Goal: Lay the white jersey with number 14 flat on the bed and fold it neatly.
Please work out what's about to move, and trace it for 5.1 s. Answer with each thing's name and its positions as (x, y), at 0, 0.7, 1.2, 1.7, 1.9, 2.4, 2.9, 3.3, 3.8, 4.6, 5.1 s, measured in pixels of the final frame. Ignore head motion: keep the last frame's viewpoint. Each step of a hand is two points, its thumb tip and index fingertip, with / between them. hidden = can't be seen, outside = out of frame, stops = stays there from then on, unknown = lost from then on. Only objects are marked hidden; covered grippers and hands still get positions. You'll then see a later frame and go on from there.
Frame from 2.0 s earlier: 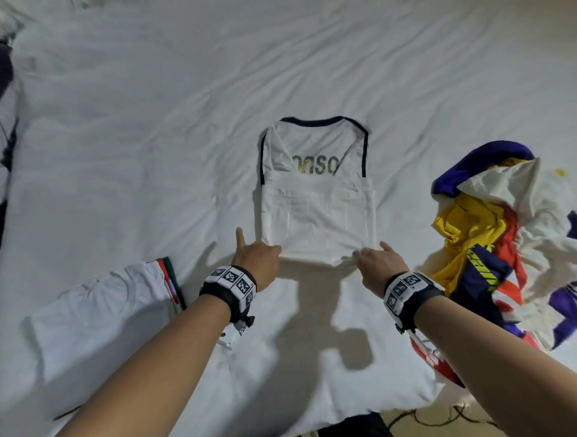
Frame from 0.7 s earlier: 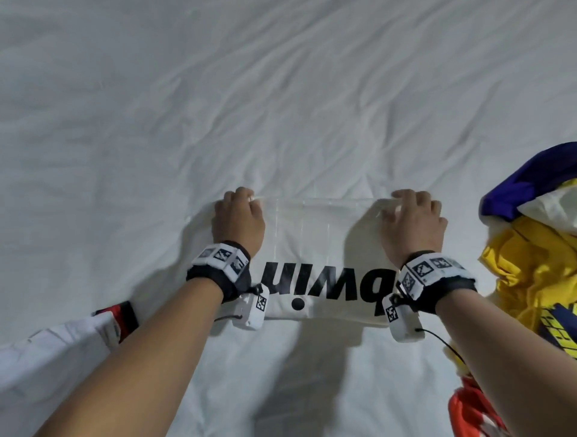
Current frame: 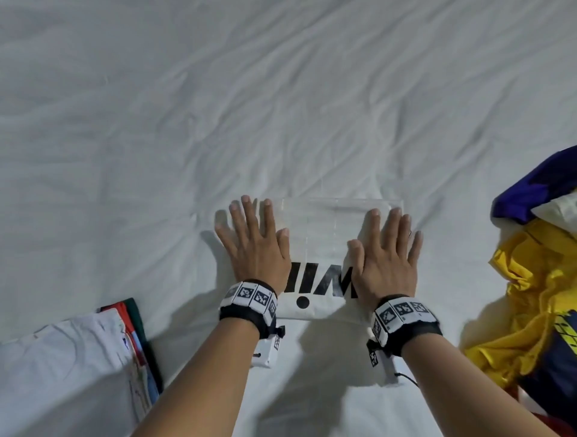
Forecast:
white jersey with navy V-neck: (325, 259) (328, 262) (324, 258) (444, 246) (437, 254) (311, 339) (306, 336) (307, 334) (301, 330) (298, 333) (300, 321)
left hand: (282, 230)/(263, 201) (286, 265)/(274, 237) (431, 273)/(384, 273) (457, 247)/(439, 251) (408, 247)/(415, 257) (239, 340)/(233, 337) (239, 302)/(230, 326) (235, 299)/(230, 321) (232, 294)/(233, 300) (234, 340)/(217, 319) (261, 298)/(233, 263)
right hand: (360, 241)/(380, 213) (364, 281)/(374, 247) (377, 305)/(405, 319) (445, 303)/(471, 288) (432, 326)/(440, 306) (246, 415)/(232, 375) (377, 307)/(387, 300) (368, 306)/(380, 305) (361, 285)/(362, 284) (362, 321)/(385, 297) (333, 305)/(355, 268)

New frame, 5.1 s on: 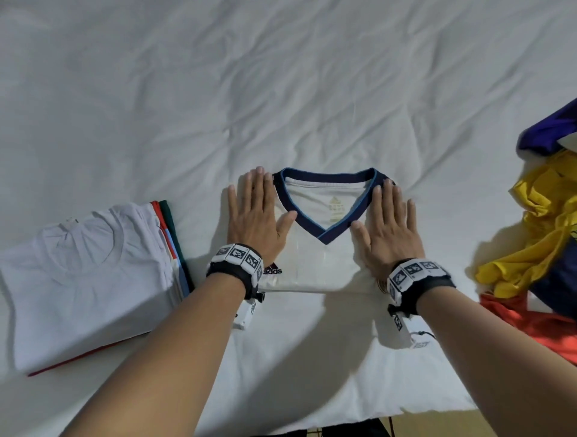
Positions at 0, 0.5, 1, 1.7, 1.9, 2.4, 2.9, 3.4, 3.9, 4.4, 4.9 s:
white jersey with navy V-neck: (325, 234) (324, 238) (327, 236) (233, 249) (122, 264) (73, 276) (91, 282) (89, 280) (98, 280) (102, 250) (102, 250)
left hand: (290, 209)/(264, 177) (285, 242)/(254, 216) (271, 236)/(277, 222) (118, 242)/(127, 237) outside (9, 313)/outside (18, 341)/(0, 321) (81, 323)/(62, 283) (48, 305)/(18, 274) (24, 311)/(37, 271) (405, 301)/(399, 210)
right hand: (357, 220)/(381, 190) (355, 246)/(374, 215) (388, 246)/(386, 221) (333, 239)/(320, 189) (200, 249)/(189, 201) (107, 277)/(129, 226) (148, 305)/(159, 269) (76, 314)/(102, 265) (102, 316)/(131, 268) (112, 312)/(138, 274) (535, 376)/(517, 304)

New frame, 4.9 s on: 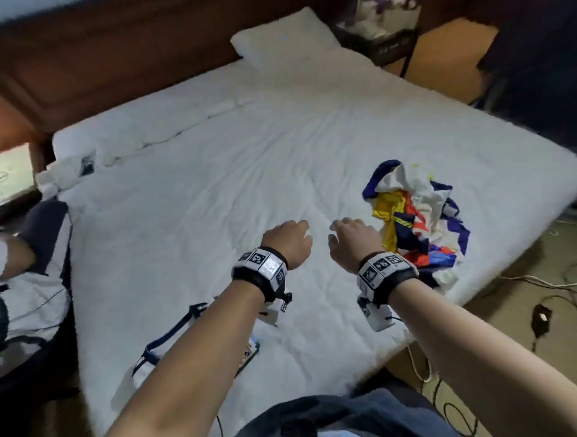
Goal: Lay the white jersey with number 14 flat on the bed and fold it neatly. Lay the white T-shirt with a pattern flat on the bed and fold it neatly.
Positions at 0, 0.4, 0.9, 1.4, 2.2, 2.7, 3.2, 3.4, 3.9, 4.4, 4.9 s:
off-white T-shirt with a printed figure: (422, 198) (422, 198) (425, 181) (444, 183) (443, 148) (432, 117) (387, 150) (383, 167) (348, 182) (378, 213) (372, 211)
red, white and navy striped jersey: (419, 245) (408, 255) stops
left hand: (310, 233)/(306, 225) (416, 198)/(410, 192) (429, 195)/(429, 191) (436, 181)/(439, 179) (437, 134)/(446, 131) (421, 134)/(424, 99) (350, 125)/(358, 100) (370, 139)/(377, 123) (295, 147)/(307, 136) (368, 190)/(370, 178) (331, 194)/(331, 170)
right hand: (332, 234)/(333, 230) (435, 202)/(434, 207) (434, 205)/(446, 206) (450, 175)/(451, 174) (452, 149)/(453, 141) (453, 116)/(455, 110) (427, 119)/(436, 111) (389, 127)/(390, 112) (377, 177)/(379, 175) (370, 185)/(387, 181) (394, 174)/(403, 177)

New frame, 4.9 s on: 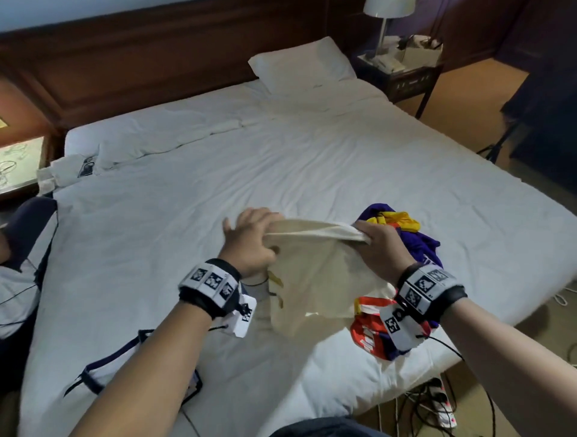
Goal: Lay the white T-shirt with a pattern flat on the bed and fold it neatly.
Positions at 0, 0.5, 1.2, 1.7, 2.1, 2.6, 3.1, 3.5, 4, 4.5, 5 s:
off-white T-shirt with a printed figure: (317, 275) (308, 271) (307, 279) (301, 279) (290, 273) (309, 289) (302, 285) (295, 287) (287, 290) (285, 284) (282, 176)
left hand: (276, 251)/(282, 224) (287, 245)/(283, 240) (278, 224)/(284, 239) (258, 226)/(249, 247) (193, 211)/(194, 223) (296, 297)/(296, 264) (261, 254)/(267, 257) (269, 257)/(263, 252) (243, 245)/(228, 264) (232, 243)/(225, 257) (209, 93)/(204, 100)
right hand: (344, 240)/(352, 246) (336, 237)/(337, 243) (314, 249)/(334, 262) (310, 269)/(321, 263) (364, 285)/(364, 290) (311, 256)/(320, 271) (341, 254)/(331, 246) (305, 253)/(324, 266) (312, 261)/(314, 266) (330, 240)/(332, 251) (328, 91)/(327, 93)

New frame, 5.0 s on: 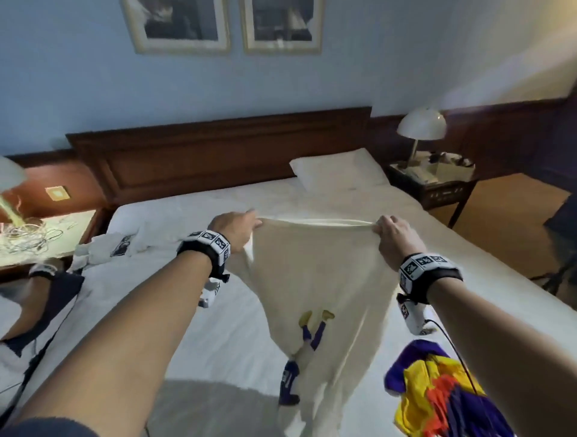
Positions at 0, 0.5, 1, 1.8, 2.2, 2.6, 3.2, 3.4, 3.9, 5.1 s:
off-white T-shirt with a printed figure: (317, 302) (301, 244) (284, 381) (278, 429) (284, 423) (284, 421) (289, 428) (288, 427) outside (285, 432)
red, white and navy striped jersey: (440, 410) (440, 410) (440, 410) (440, 410) outside outside stops
left hand: (256, 220)/(249, 224) (229, 210)/(214, 211) outside outside outside outside outside outside outside outside
right hand: (382, 231)/(380, 233) (383, 226)/(383, 229) outside outside outside outside outside outside outside outside

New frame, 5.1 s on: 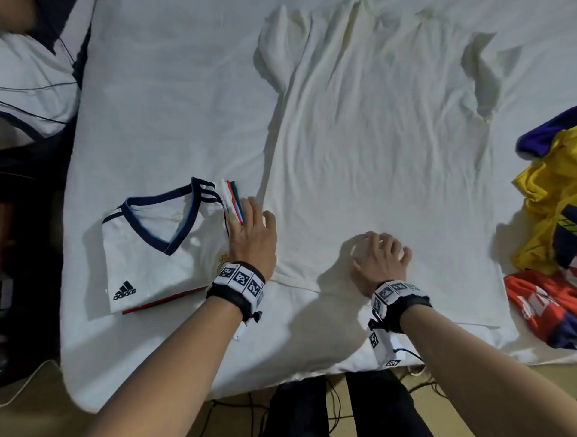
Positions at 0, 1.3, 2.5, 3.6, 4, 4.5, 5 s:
off-white T-shirt with a printed figure: (383, 162) (375, 153) (369, 140) (372, 128) stops
left hand: (261, 246)/(262, 214) (376, 136)/(376, 110) (406, 60)/(397, 34) (440, 94)/(436, 68) stops
right hand: (355, 259)/(366, 240) (386, 143)/(391, 119) (443, 44)/(442, 36) (535, 68)/(537, 77) outside/(568, 58) (562, 77)/(560, 86) (552, 78)/(573, 74)

